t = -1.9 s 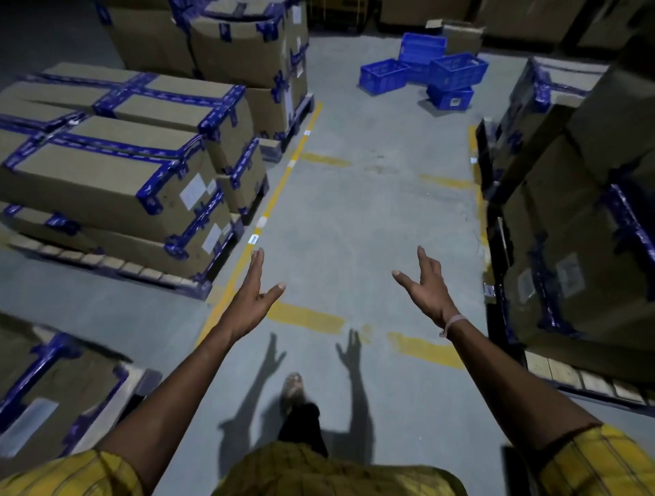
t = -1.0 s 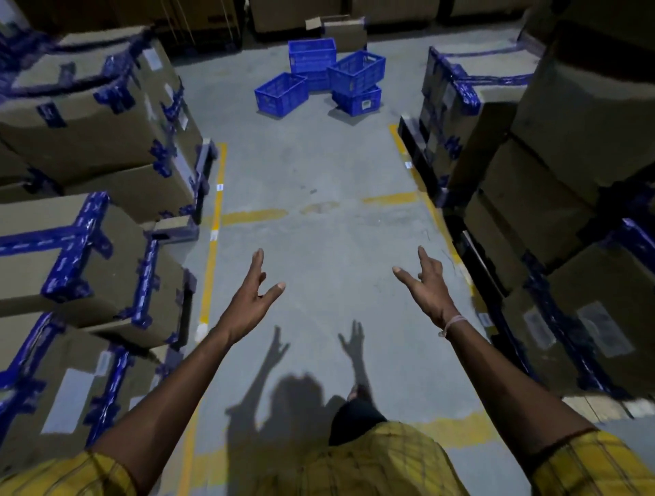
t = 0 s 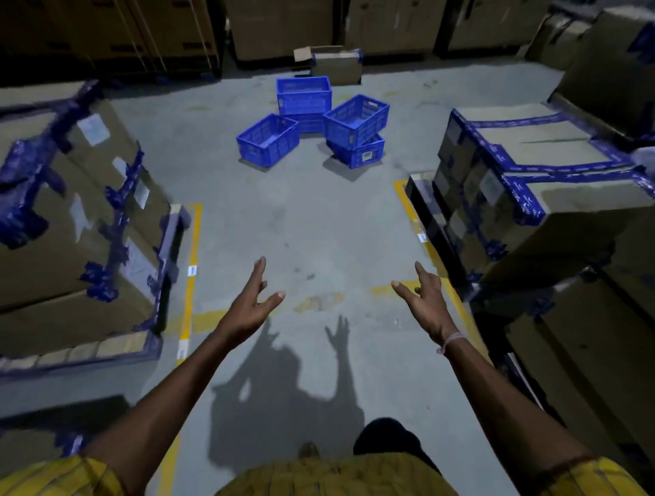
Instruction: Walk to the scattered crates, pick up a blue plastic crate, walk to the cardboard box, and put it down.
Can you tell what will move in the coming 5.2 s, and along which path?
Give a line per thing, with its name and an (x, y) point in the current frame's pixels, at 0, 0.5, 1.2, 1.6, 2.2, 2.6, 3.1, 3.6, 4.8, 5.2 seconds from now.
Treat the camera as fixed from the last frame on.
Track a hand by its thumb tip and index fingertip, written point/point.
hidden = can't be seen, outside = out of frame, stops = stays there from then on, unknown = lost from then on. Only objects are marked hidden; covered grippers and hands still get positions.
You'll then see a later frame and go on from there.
blue perforated plastic crate: (356, 121) (356, 121) (356, 121) (356, 121) (356, 121) (356, 121) (356, 121) (355, 119) (345, 125) (328, 104)
left hand: (283, 292)/(263, 256) (317, 177)/(303, 158) (331, 98)/(320, 88) (343, 66)/(334, 58) (362, 54)/(352, 47) (355, 59)/(344, 55) (347, 64)/(335, 63) (350, 86)/(339, 87) (338, 101)/(326, 97) (332, 75)/(317, 74)
right hand: (397, 281)/(417, 263) (393, 173)/(409, 167) (382, 94)/(394, 92) (383, 66)/(395, 65) (392, 44)/(397, 41) (380, 47)/(385, 44) (370, 49)/(372, 49) (370, 74)/(368, 72) (360, 80)/(355, 76) (349, 51)/(339, 48)

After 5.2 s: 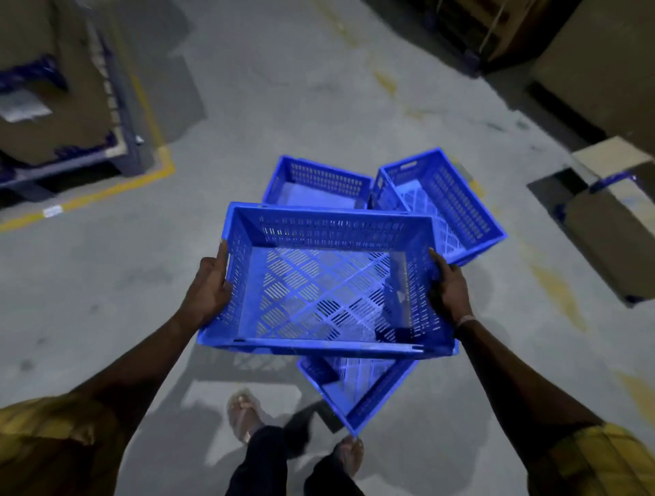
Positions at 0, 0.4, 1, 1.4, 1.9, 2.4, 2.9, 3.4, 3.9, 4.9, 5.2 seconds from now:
blue perforated plastic crate: (330, 281) (237, 241) (48, 228) outside outside outside outside outside outside outside hidden
left hand: (226, 284)/(216, 243) (30, 251)/(33, 200) outside outside outside outside outside unknown
right hand: (437, 289)/(435, 254) (332, 206)/(323, 167) (67, 118)/(44, 83) outside outside outside outside outside unknown

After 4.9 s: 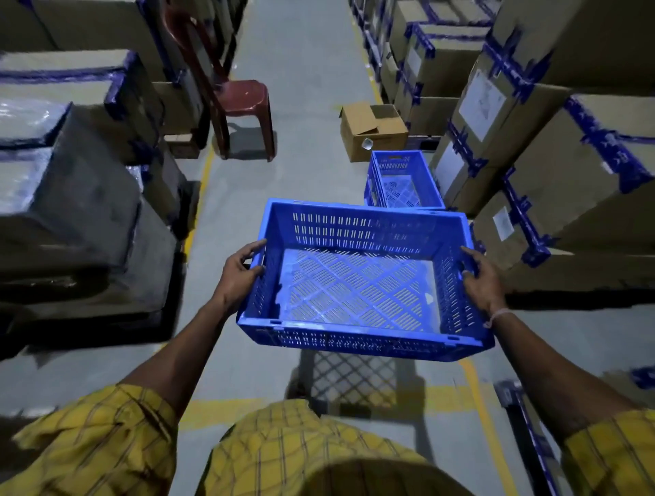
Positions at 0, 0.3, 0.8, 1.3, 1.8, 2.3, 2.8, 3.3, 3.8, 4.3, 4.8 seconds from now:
blue perforated plastic crate: (365, 280) (354, 247) (365, 206) (382, 189) (399, 183) (411, 200) (414, 223) (412, 225) (418, 226) (416, 223) (415, 218)
left hand: (259, 273)/(266, 243) (255, 196)/(264, 172) (292, 126)/(301, 109) (321, 88)/(331, 79) (358, 60)/(365, 57) (396, 82)/(405, 79) (404, 120)/(411, 120) (401, 123)/(408, 123) stops
right hand: (469, 277)/(463, 253) (441, 220)/(438, 201) (430, 161)/(432, 149) (429, 130)/(435, 120) (420, 117)/(430, 113) (432, 143)/(447, 142) (433, 172)/(440, 170) (431, 167)/(432, 175) (431, 171)/(436, 178) (412, 178)/(432, 170) (410, 178)/(433, 173)

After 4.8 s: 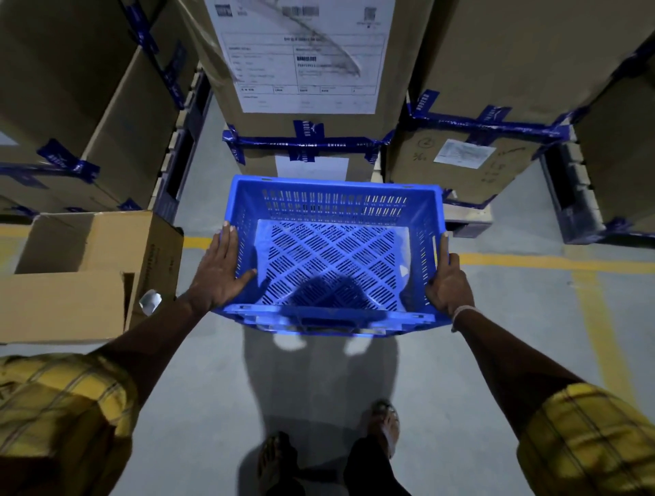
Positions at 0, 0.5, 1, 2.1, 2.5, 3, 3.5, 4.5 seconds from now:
blue perforated plastic crate: (334, 255) (335, 254) (342, 242) (342, 242) hidden hidden hidden hidden
left hand: (260, 269)/(233, 232) (265, 278)/(237, 229) (331, 325)/(309, 210) unknown
right hand: (427, 282)/(445, 236) (430, 289)/(449, 243) (525, 334)/(592, 283) unknown

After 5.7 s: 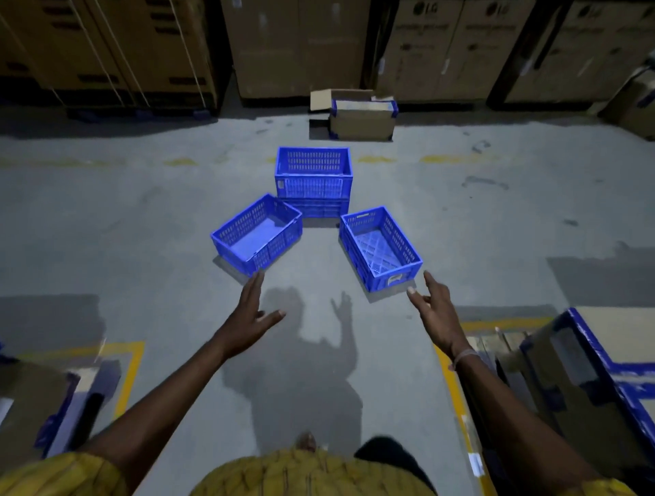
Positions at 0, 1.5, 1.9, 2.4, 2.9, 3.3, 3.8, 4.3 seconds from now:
blue perforated plastic crate: (313, 172) (313, 172) (313, 172) (313, 171) (314, 166) (312, 142) (293, 109) (271, 109)
left hand: (284, 311)/(261, 266) (286, 114)/(276, 103) (287, 132)/(279, 124) (286, 162)/(278, 155) (284, 153)/(279, 148) (272, 128)/(272, 120) (244, 94)/(242, 84) (225, 102)/(217, 92)
right hand: (411, 289)/(426, 271) (332, 104)/(345, 101) (329, 127)/(340, 123) (336, 161)/(344, 154) (338, 150)/(347, 145) (345, 126)/(346, 119) (334, 85)/(330, 75) (311, 78)/(301, 67)

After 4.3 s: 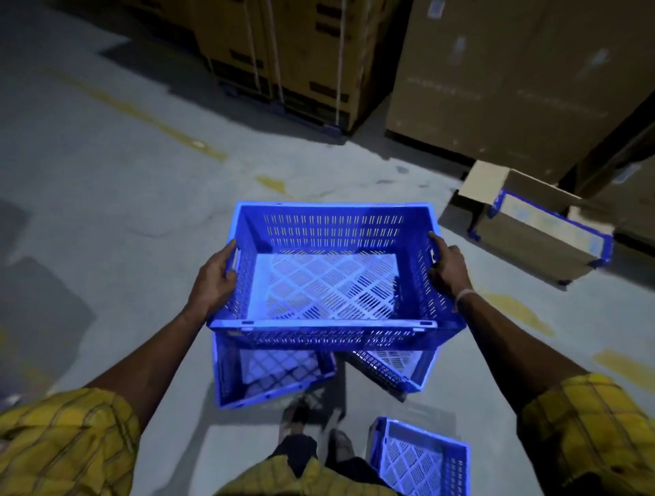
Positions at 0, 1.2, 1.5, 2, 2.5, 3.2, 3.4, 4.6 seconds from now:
blue perforated plastic crate: (336, 276) outside outside outside hidden hidden hidden hidden
left hand: (229, 273)/(232, 243) outside outside unknown
right hand: (436, 271)/(432, 235) (17, 422)/outside outside outside unknown

